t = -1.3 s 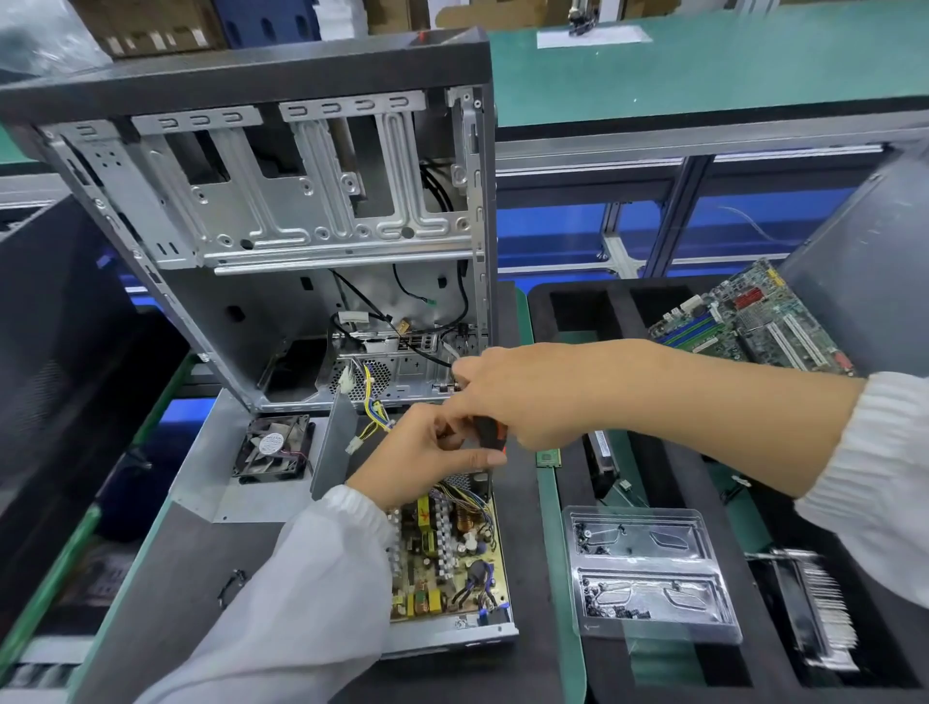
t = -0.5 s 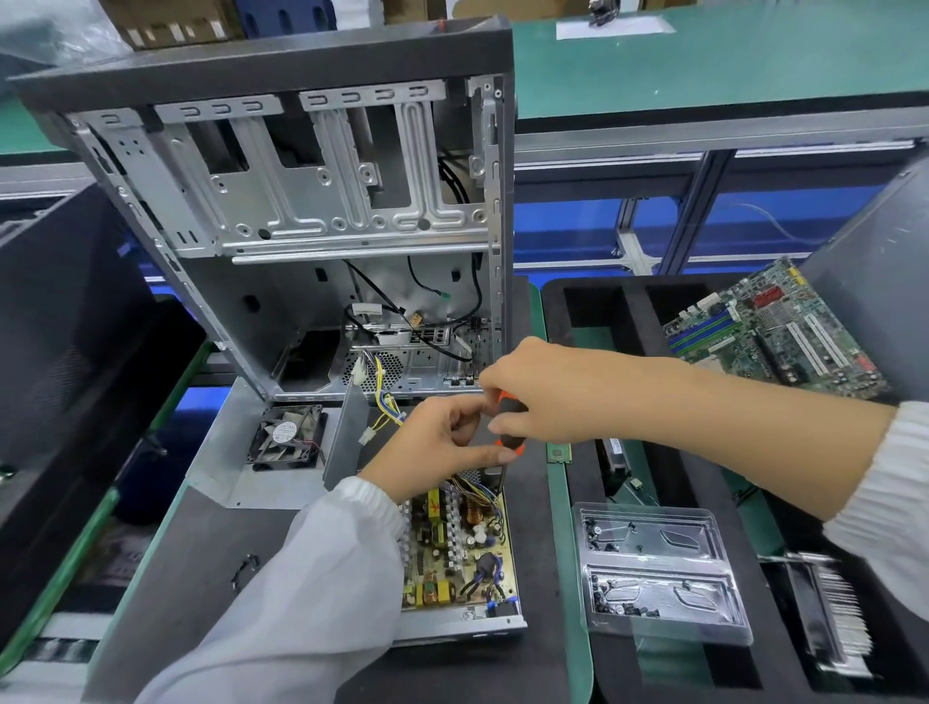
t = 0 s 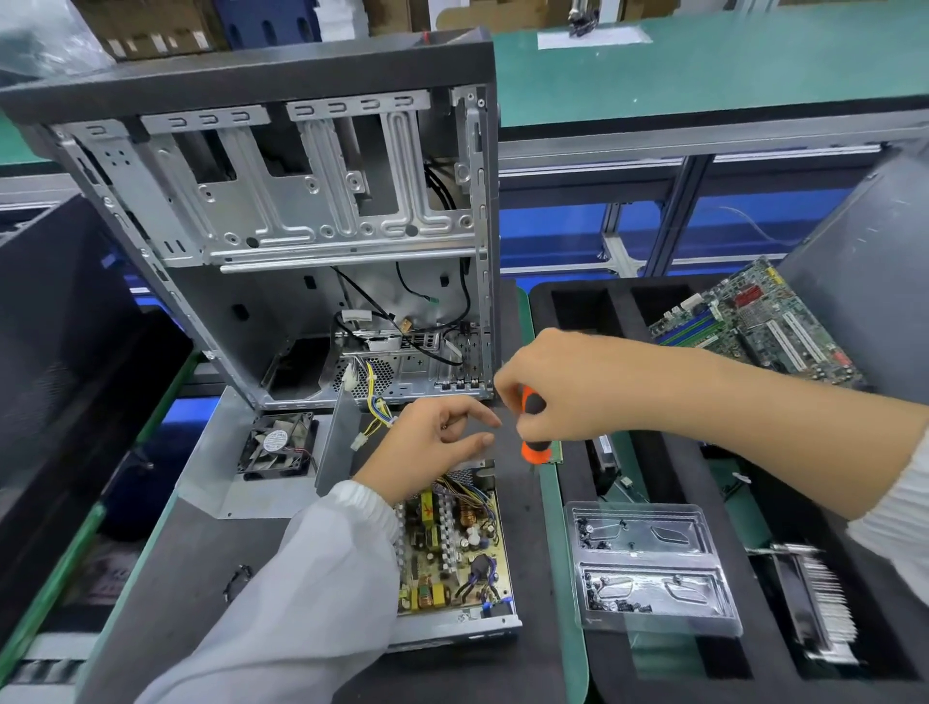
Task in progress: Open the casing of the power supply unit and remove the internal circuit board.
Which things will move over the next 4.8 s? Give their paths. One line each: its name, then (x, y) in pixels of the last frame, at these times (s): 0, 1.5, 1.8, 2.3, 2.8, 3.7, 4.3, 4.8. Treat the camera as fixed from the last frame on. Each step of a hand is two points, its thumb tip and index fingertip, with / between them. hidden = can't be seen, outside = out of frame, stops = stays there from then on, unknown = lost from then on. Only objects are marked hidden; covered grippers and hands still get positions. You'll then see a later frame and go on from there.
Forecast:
orange and black screwdriver: (536, 433) (590, 461) (594, 471) (596, 469) (600, 474) (425, 425) (555, 459) (535, 472)
left hand: (491, 432)/(495, 422) (481, 434)/(485, 439) (480, 436)/(484, 440) (482, 441)/(486, 444) (482, 441)/(486, 446) (390, 411)/(395, 444) (233, 552)/(263, 541) (228, 532)/(264, 536)
right hand: (520, 419)/(531, 422) (522, 486)/(512, 488) (538, 519)/(523, 509) (525, 503)/(514, 500) (510, 498)/(509, 494) (386, 434)/(387, 436) (379, 525)/(381, 510) (489, 499)/(443, 519)

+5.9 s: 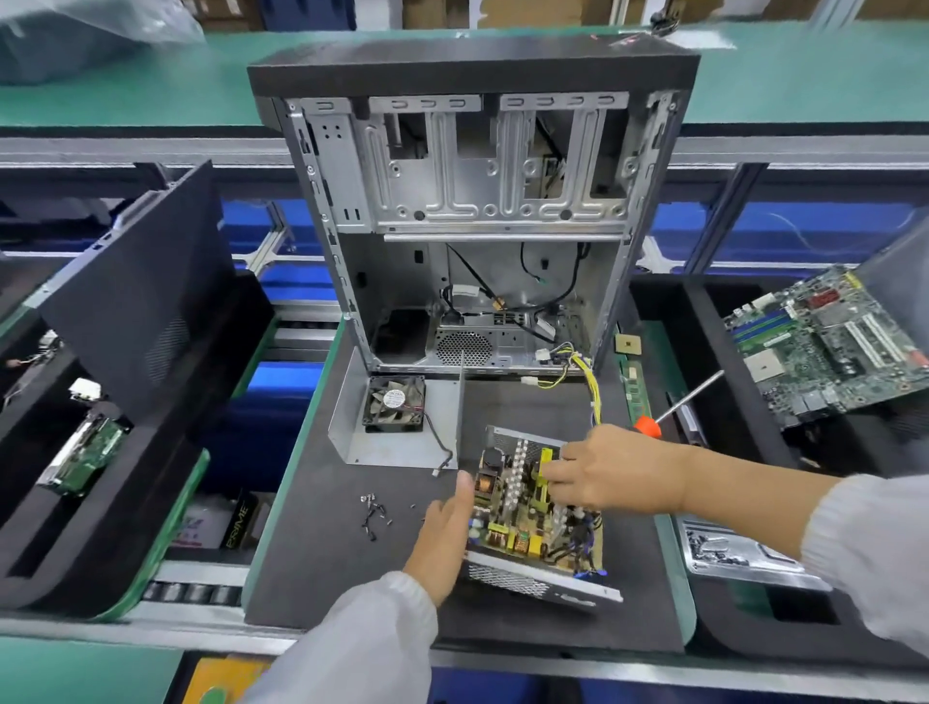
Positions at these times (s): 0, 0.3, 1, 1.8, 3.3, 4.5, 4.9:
orange and black screwdriver: (647, 428) (644, 426) (636, 417) (609, 413) (625, 281) (654, 307) (700, 432)
power supply circuit board: (534, 508) (513, 502) (487, 462) (462, 425) (518, 333) (587, 344) (533, 474)
power supply metal base casing: (537, 575) (533, 579) (554, 557) (543, 539) (564, 513) (524, 436) (533, 394)
left hand: (459, 469)/(472, 484) (418, 456)/(466, 469) (410, 462)/(444, 458) (432, 451)/(471, 448) (470, 496)/(509, 492) (487, 382)/(474, 384) (475, 390)/(477, 382)
right hand: (606, 484)/(593, 499) (584, 467)/(576, 482) (567, 441)/(561, 462) (546, 439)/(527, 444) (560, 339)/(557, 316) (612, 311)/(597, 304) (649, 483)/(609, 477)

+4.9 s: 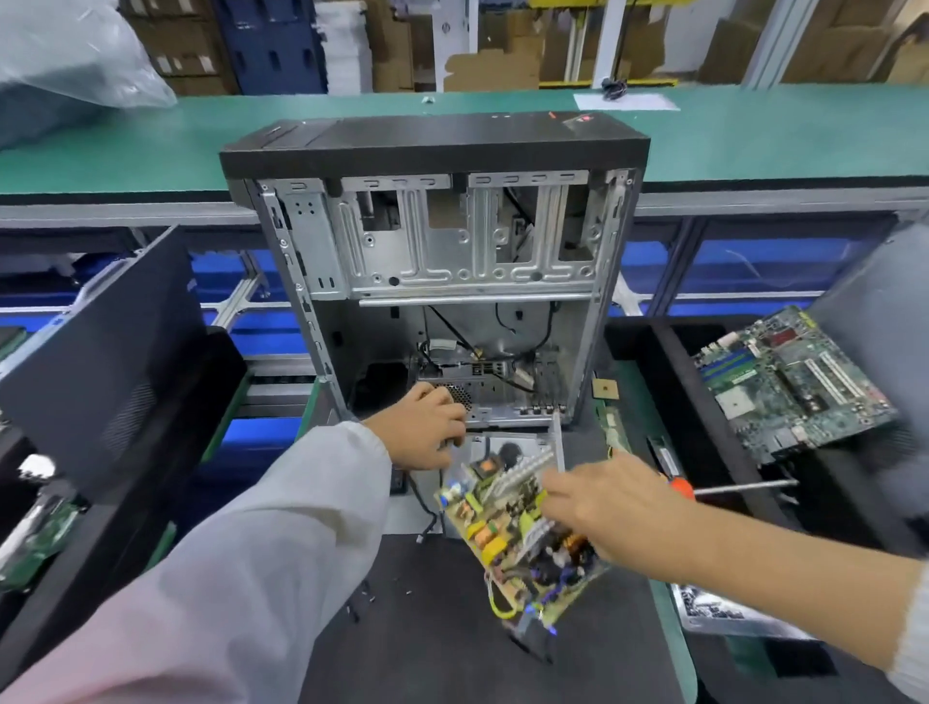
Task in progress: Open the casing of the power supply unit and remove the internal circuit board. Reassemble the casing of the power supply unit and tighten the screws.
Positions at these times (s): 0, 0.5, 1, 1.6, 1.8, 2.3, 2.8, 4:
orange and black screwdriver: (682, 491) (613, 586) (588, 541) (706, 557) (690, 545) (673, 517) (679, 505) (494, 510)
power supply circuit board: (520, 534) (475, 608) (491, 622) (496, 620) (506, 616) (528, 632) (520, 622) (513, 614)
power supply metal base casing: (515, 447) (512, 480) (502, 474) stops
left hand: (456, 448)/(459, 439) (469, 444)/(482, 438) (499, 564)/(462, 546) (480, 561)/(479, 544) (496, 556)/(499, 539) (496, 590)/(487, 579) (489, 595)/(479, 580) (513, 515)/(532, 517)
right hand: (637, 545)/(597, 543) (534, 600)/(513, 604) (547, 531)/(573, 540) (629, 507)/(645, 514) (615, 488)/(625, 470) (601, 460)/(598, 435) (607, 448)/(589, 431) (487, 527)/(463, 502)

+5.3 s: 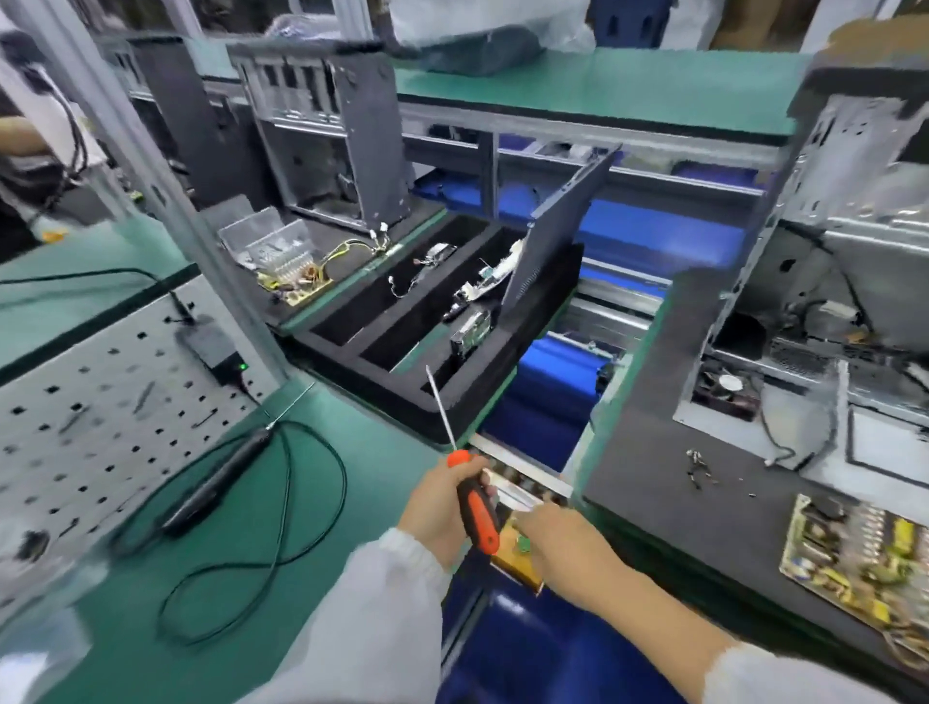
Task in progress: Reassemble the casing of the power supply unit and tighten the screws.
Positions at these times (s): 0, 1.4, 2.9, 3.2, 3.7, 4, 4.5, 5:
orange and black screwdriver: (469, 486) outside outside outside outside outside hidden outside
left hand: (488, 467)/(486, 471) outside outside outside outside outside outside outside
right hand: (543, 540)/(527, 531) outside outside outside outside outside unknown

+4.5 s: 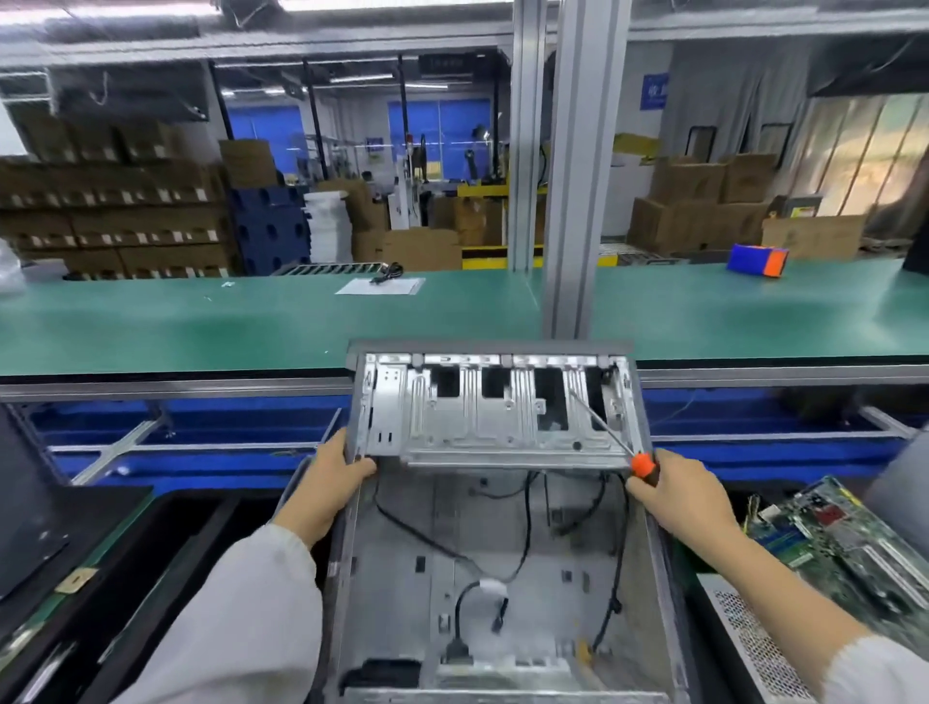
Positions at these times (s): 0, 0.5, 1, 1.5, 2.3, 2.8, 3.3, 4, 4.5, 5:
orange and black screwdriver: (642, 463) (647, 498) (651, 499) (637, 508) (613, 507) (608, 515) (604, 522) (616, 492) (602, 470) (608, 480)
open black computer case: (496, 515) (495, 481) (494, 489) (475, 475) (454, 477) (445, 485) (438, 486) (443, 475) (429, 458) (440, 461)
left hand: (371, 463)/(374, 432) (370, 505)/(342, 443) (367, 515)/(371, 492) (351, 496)/(354, 472) (339, 508)/(334, 475) (332, 522)/(331, 498) (324, 521)/(322, 500) (335, 512)/(332, 488) (394, 618)/(377, 617) (542, 602)/(530, 598)
right hand: (630, 475)/(659, 487) (634, 507)/(648, 492) (636, 506)/(647, 498) (622, 514)/(630, 495) (600, 515)/(618, 506) (599, 517)/(618, 509) (595, 527)/(616, 512) (586, 490)/(603, 454) (586, 476)/(599, 463) (590, 486)/(605, 478)

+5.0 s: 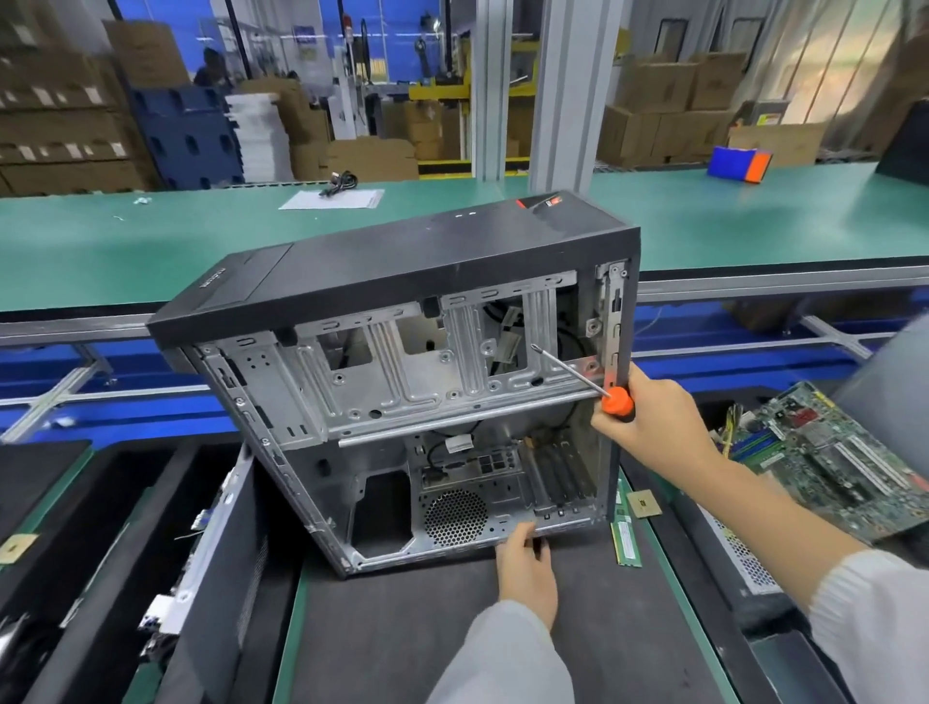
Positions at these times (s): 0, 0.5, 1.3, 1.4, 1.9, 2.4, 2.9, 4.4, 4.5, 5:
orange and black screwdriver: (615, 401) (608, 389) (632, 424) (633, 433) (638, 441) (651, 535) (583, 578) (592, 597) (590, 597) (569, 587)
open black computer case: (433, 392) (420, 383) (458, 400) (459, 408) (464, 411) (458, 415) stops
green RAM stick: (624, 528) (624, 528) (624, 528) (624, 528) (624, 528) (624, 528) (624, 528) (695, 598) (696, 598) (701, 605)
left hand: (539, 524)/(527, 522) (535, 532)/(539, 531) (529, 562)/(537, 559) (524, 566)/(532, 564) (473, 559)/(487, 568) (518, 543)/(530, 554) (564, 535)/(594, 556) (545, 534)/(573, 556) (545, 535)/(573, 558) (520, 526)/(552, 547)
right hand: (595, 408)/(612, 399) (591, 398)/(600, 381) (614, 430)/(634, 425) (615, 437)/(633, 431) (603, 443)/(627, 429) (644, 551)/(642, 538) (576, 593)/(578, 577) (709, 626)/(738, 619) (716, 605)/(743, 612) (714, 559)/(780, 528)

